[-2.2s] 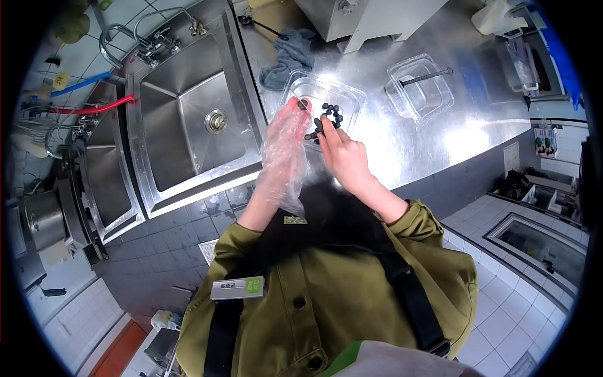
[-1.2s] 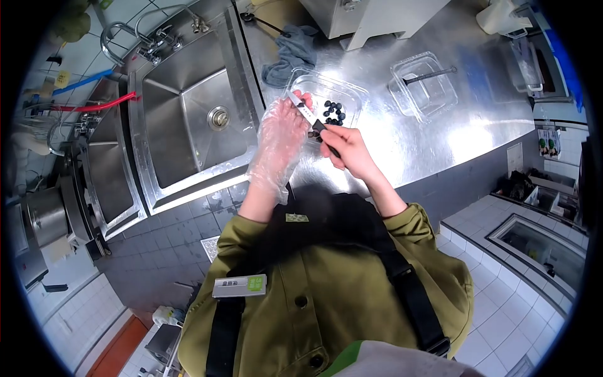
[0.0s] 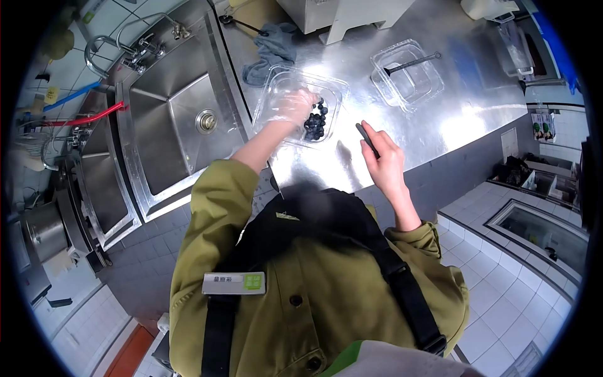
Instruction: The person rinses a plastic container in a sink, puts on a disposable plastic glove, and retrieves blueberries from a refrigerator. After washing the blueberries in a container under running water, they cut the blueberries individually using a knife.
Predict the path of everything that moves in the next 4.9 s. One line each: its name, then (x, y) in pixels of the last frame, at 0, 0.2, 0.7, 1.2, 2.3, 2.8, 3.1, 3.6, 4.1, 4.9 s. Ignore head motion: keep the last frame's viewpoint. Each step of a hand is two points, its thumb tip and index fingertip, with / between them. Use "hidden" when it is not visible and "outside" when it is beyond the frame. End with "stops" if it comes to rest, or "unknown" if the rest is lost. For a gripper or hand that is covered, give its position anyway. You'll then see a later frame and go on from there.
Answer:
black-handled knife: (358, 126) (358, 126) (339, 122) (335, 131) (327, 122) (318, 119) (300, 107) (317, 97) (342, 97) (336, 118)
blueberry: hidden hidden (308, 100) (297, 103) (282, 94) (286, 98) (285, 96) hidden hidden hidden
left hand: (313, 99)/(312, 99) (312, 104)/(314, 99) (299, 101)/(306, 90) (285, 104)/(299, 92) (266, 100)/(275, 86) (272, 106)/(279, 93) (271, 96)/(274, 80) (275, 95)/(279, 85) (315, 110)/(317, 108) (300, 100)/(303, 89)
right hand: (365, 144)/(365, 123) (363, 145)/(364, 124) (349, 147)/(349, 123) (350, 152)/(347, 126) (348, 148)/(341, 117) (334, 141)/(328, 113) (314, 129)/(309, 104) (323, 114)/(316, 103) (347, 115)/(343, 102) (345, 141)/(344, 121)

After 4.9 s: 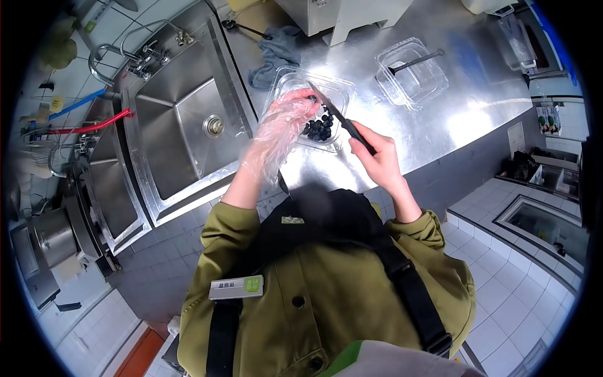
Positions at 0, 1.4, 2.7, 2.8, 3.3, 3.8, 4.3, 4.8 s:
black-handled knife: (343, 120) (326, 117) (335, 114) (334, 113) (325, 106) (319, 118) stops
blueberry: (313, 99) (306, 104) (308, 97) (308, 96) (305, 104) (297, 108) (294, 104) (283, 91)
left hand: (307, 103)/(310, 91) (315, 113)/(315, 99) (297, 99)/(307, 93) (299, 99)/(307, 93) (295, 100)/(305, 91) (286, 105)/(297, 95) (285, 104)/(295, 90) (286, 91)/(288, 85)
right hand: (353, 142)/(351, 122) (345, 139)/(340, 115) (351, 132)/(345, 110) (350, 132)/(343, 110) (336, 124)/(333, 102) (336, 136)/(331, 115) (327, 133)/(322, 111) (331, 134)/(326, 122)

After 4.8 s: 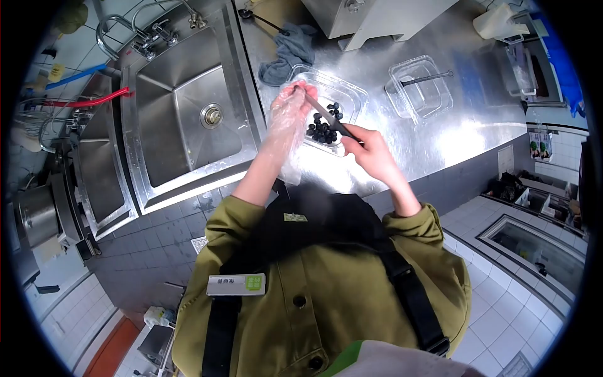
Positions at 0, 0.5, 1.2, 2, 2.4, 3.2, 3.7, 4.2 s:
black-handled knife: (331, 120) (378, 120) (364, 126) (359, 134) (357, 135) (357, 128) (342, 117) (332, 124)
left hand: (303, 91)/(305, 84) (333, 106)/(333, 104) (326, 102)/(329, 94) (317, 98)/(328, 88) (329, 111)/(339, 107) (315, 102)/(324, 93) (320, 107)/(328, 95) (307, 93)/(311, 85)
right hand: (344, 139)/(339, 126) (384, 142)/(382, 128) (372, 149)/(371, 132) (369, 158)/(368, 137) (369, 162)/(367, 139) (369, 153)/(369, 128) (350, 141)/(352, 117) (341, 143)/(337, 130)

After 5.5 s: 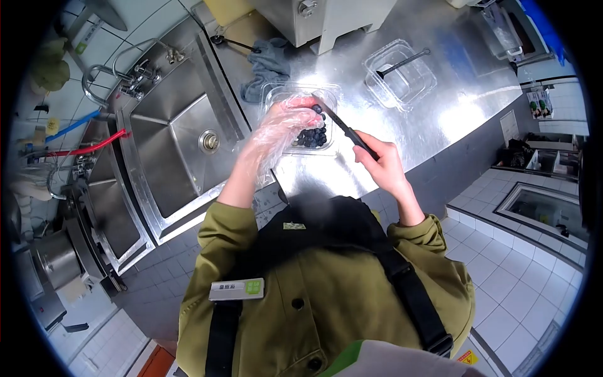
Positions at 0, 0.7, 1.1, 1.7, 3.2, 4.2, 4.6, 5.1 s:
black-handled knife: (346, 129) (335, 135) (336, 137) (338, 133) (296, 119) (338, 112) (331, 126) (329, 134)
blueberry: (317, 109) (319, 122) (310, 122) (296, 104) (288, 110) hidden hidden hidden
left hand: (312, 112)/(317, 103) (310, 125)/(321, 113) (304, 126)/(315, 114) (286, 109)/(295, 95) (285, 111)/(290, 101) (316, 119)/(320, 114) (294, 111)/(298, 102) (286, 113)/(294, 104)
right hand: (356, 150)/(352, 132) (352, 158)/(346, 135) (356, 158)/(345, 136) (355, 153)/(348, 131) (311, 139)/(306, 120) (349, 134)/(340, 121) (343, 146)/(337, 129) (344, 155)/(338, 135)

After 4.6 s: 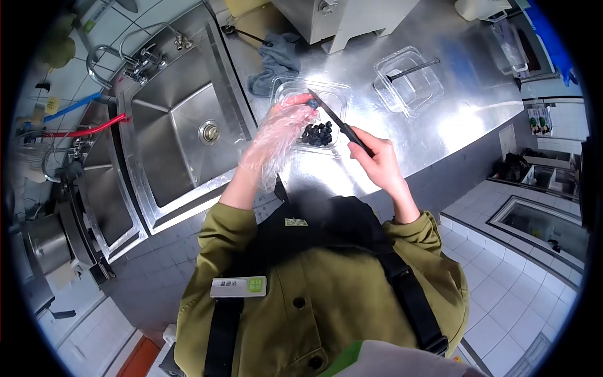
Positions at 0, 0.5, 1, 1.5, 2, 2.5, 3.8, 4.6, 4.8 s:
black-handled knife: (342, 125) (340, 134) (346, 126) (336, 131) (321, 126) (323, 129) (354, 121) (351, 134) (343, 133)
blueberry: (312, 104) (308, 107) (305, 111) (303, 105) (304, 111) (299, 110) hidden hidden hidden
blueberry: hidden hidden hidden hidden hidden hidden hidden (321, 109) (333, 124)
left hand: (306, 107)/(310, 98) (300, 108)/(307, 101) (302, 116)/(307, 104) (293, 109)/(297, 98) (295, 111)/(295, 98) (293, 113)/(292, 96) (329, 119)/(329, 118) (312, 110)/(319, 104) (323, 120)/(329, 115)
right hand: (352, 146)/(348, 129) (353, 155)/(349, 135) (359, 151)/(354, 128) (353, 149)/(347, 127) (339, 146)/(334, 124) (333, 149)/(329, 130) (364, 139)/(357, 132) (361, 155)/(356, 136) (358, 155)/(352, 136)

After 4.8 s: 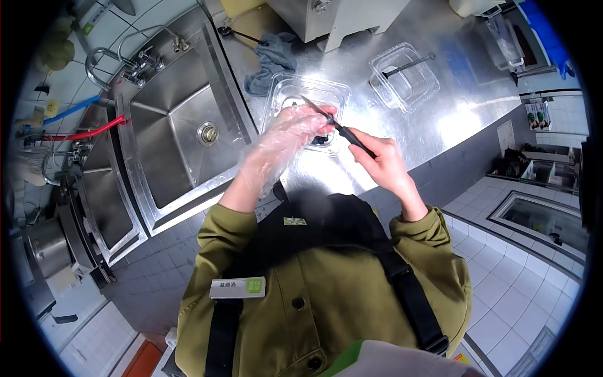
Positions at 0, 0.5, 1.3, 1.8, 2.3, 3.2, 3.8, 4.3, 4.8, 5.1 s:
black-handled knife: (339, 127) (346, 126) (316, 98) (355, 105) (365, 106) (379, 115) (349, 132) (352, 138) (340, 129) (320, 114)
blueberry: (329, 119) (311, 103) hidden hidden hidden hidden hidden hidden hidden hidden
blueberry: hidden hidden hidden hidden hidden hidden (316, 101) (295, 99) (300, 100) (302, 99)
left hand: (318, 114)/(324, 110) (299, 105)/(305, 95) (306, 84)/(309, 77) (324, 110)/(320, 109) (326, 110)/(322, 110) (324, 126)/(325, 126) (309, 106)/(316, 92) (292, 104)/(298, 91) (289, 104)/(294, 92) (299, 101)/(303, 87)
right hand: (354, 148)/(348, 130) (359, 148)/(355, 125) (331, 119)/(322, 105) (363, 124)/(358, 110) (371, 127)/(368, 112) (383, 137)/(382, 121) (359, 154)/(357, 133) (369, 158)/(362, 137) (353, 153)/(351, 128) (333, 139)/(328, 116)

